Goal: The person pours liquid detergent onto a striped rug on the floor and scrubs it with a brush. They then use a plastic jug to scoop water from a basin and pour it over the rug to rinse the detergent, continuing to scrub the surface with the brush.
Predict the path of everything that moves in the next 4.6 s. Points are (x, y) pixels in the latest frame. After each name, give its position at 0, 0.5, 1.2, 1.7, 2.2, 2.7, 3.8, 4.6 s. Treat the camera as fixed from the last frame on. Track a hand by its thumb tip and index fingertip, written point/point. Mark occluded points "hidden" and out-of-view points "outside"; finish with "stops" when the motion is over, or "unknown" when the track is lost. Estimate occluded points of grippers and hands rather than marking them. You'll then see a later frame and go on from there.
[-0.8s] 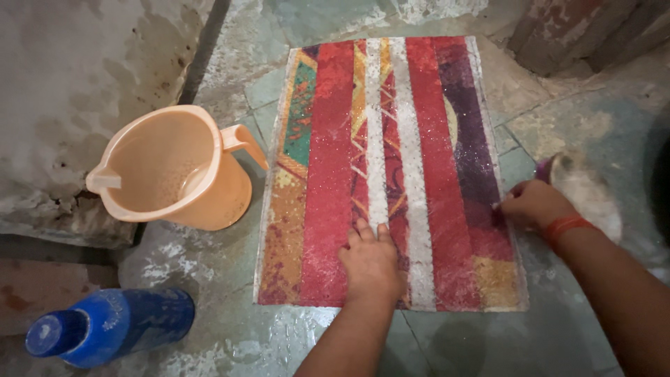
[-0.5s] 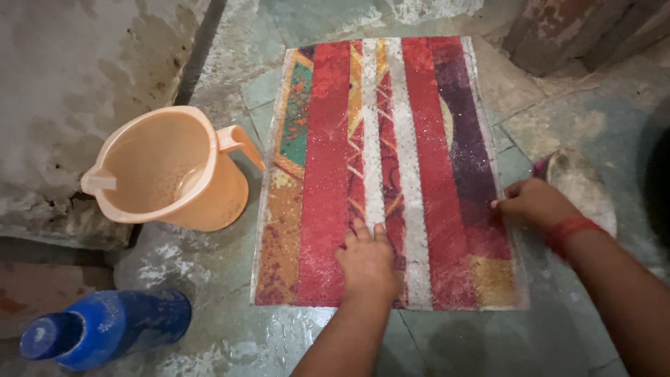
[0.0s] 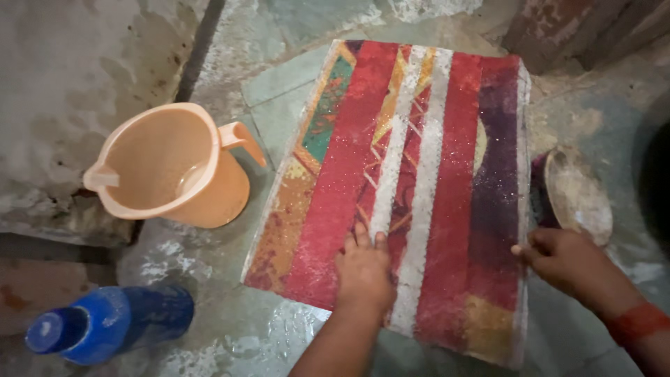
oval scrub brush: (574, 195) (559, 194) (449, 232) (439, 238) (487, 184) (493, 186) (441, 224) hidden
left hand: (386, 280)/(376, 229) (396, 290)/(378, 229) (397, 287)/(379, 229) (391, 284)/(376, 228) (391, 283)/(379, 230) (394, 282)/(382, 229) (394, 285)/(379, 231) (397, 267)/(381, 230)
right hand: (514, 248)/(540, 264) (528, 219)/(577, 178) (448, 275)/(459, 201) (445, 282)/(460, 207) (475, 223)/(499, 166) (481, 219)/(513, 165) (434, 269)/(467, 202) (593, 303)/(656, 270)

